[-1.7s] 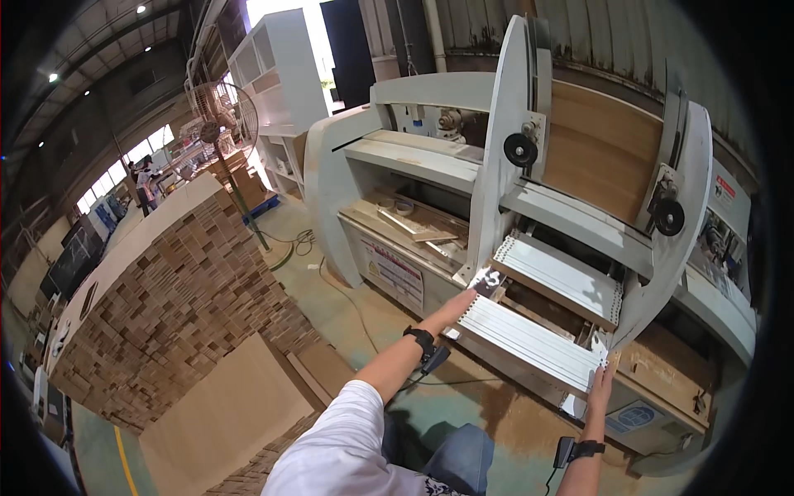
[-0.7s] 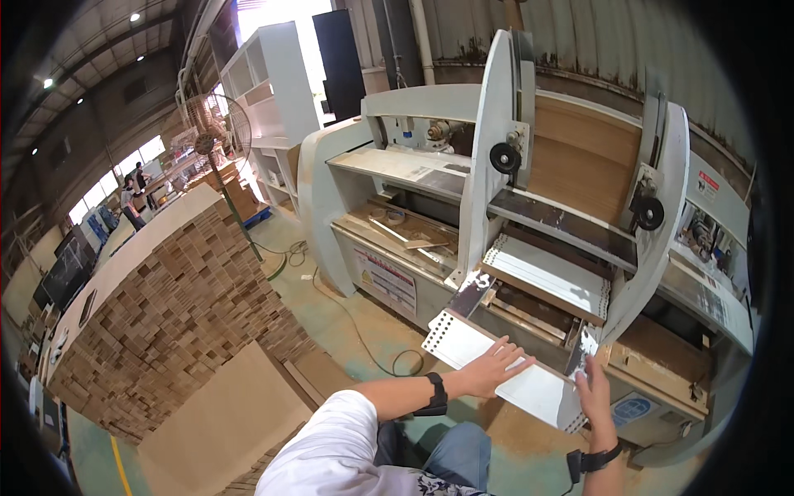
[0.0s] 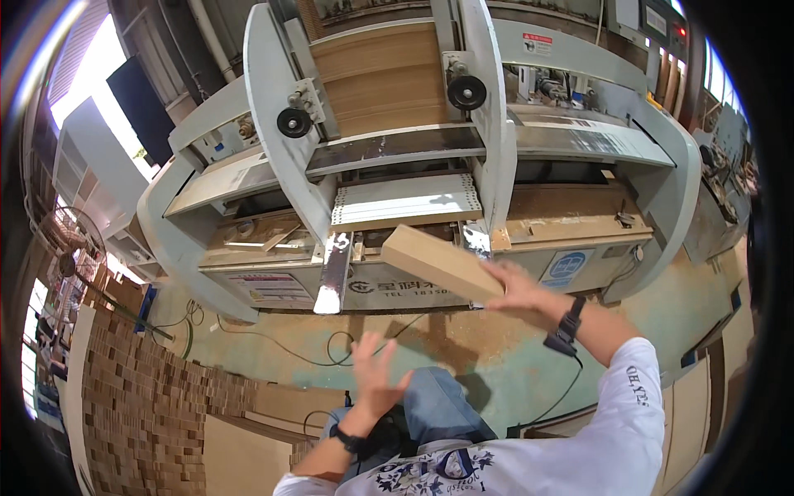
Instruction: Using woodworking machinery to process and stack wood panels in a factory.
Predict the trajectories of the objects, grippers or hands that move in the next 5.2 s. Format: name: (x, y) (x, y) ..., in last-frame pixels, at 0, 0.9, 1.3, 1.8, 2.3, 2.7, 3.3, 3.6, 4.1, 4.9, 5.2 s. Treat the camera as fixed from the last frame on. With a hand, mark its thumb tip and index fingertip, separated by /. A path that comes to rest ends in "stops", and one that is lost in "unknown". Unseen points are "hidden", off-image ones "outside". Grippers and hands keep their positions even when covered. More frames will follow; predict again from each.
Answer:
bundle of white-edged wood panels: (462, 273) (464, 263) (475, 259) (469, 262) (465, 266) (470, 282) (295, 386) (285, 421) (286, 435) (265, 427) hidden
left hand: (407, 371)/(395, 342) (332, 435)/(310, 418) (306, 493)/(289, 487) (302, 466)/(292, 457) (308, 473)/(300, 466) (260, 481)/(255, 480) (263, 455)/(249, 458) (267, 463)/(250, 463) (271, 463)/(251, 462) (264, 464)/(248, 467) (282, 355)/(275, 350)
right hand: (488, 311)/(483, 267) (485, 288)/(471, 249) (503, 282)/(489, 242) (489, 288)/(474, 245) (477, 294)/(465, 251) (498, 303)/(488, 259) (305, 393)/(309, 387) (291, 423)/(297, 424) (277, 427)/(284, 427) (311, 371)/(310, 372) (469, 288)/(467, 269)

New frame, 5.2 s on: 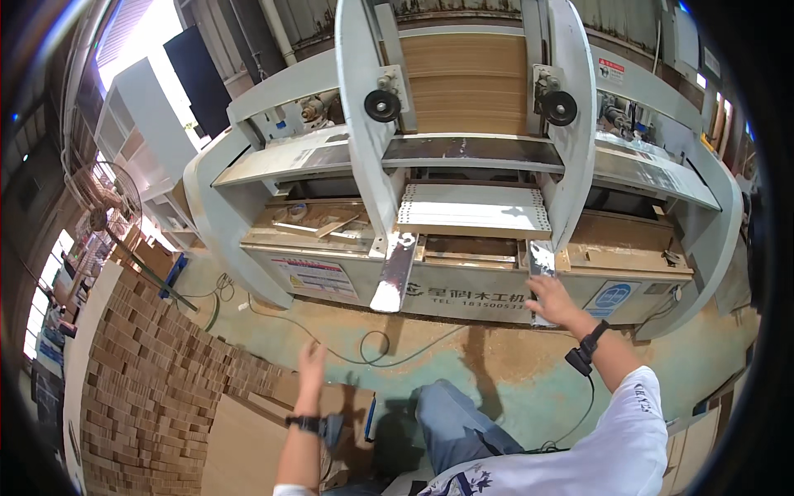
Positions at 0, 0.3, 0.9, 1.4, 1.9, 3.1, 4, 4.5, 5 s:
bundle of white-edged wood panels: (474, 215) (474, 215) (478, 229) (475, 229) (471, 255) (504, 306) (519, 289) (525, 291) (522, 297)
left hand: (327, 346)/(318, 339) (402, 210)/(402, 214) (399, 200)/(404, 206) (471, 244)/(465, 211) (476, 276)/(468, 238) (472, 400)/(474, 373) (458, 271)/(449, 262) (452, 277)/(443, 266) unknown
right hand: (531, 304)/(531, 285) (520, 314)/(522, 295) (525, 318)/(528, 301) (523, 315)/(525, 297) (522, 313)/(525, 290) (544, 345)/(533, 304) (552, 316)/(539, 273) (545, 317)/(539, 275) (594, 269)/(603, 253)

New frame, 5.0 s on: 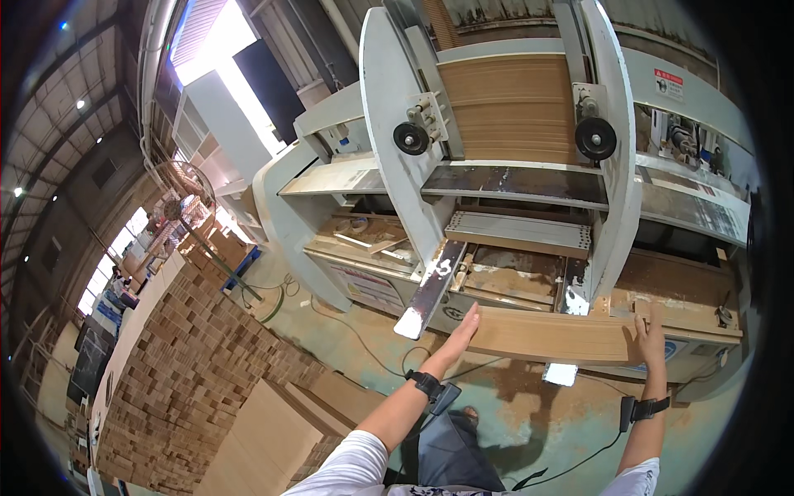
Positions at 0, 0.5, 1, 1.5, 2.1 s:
bundle of white-edged wood panels: (558, 337) (546, 334) (545, 340) (379, 391) (317, 408)
right hand: (633, 321)/(646, 303) (595, 340)/(611, 302) (577, 382)/(578, 330) (395, 414)/(398, 400) (318, 408)/(327, 413)

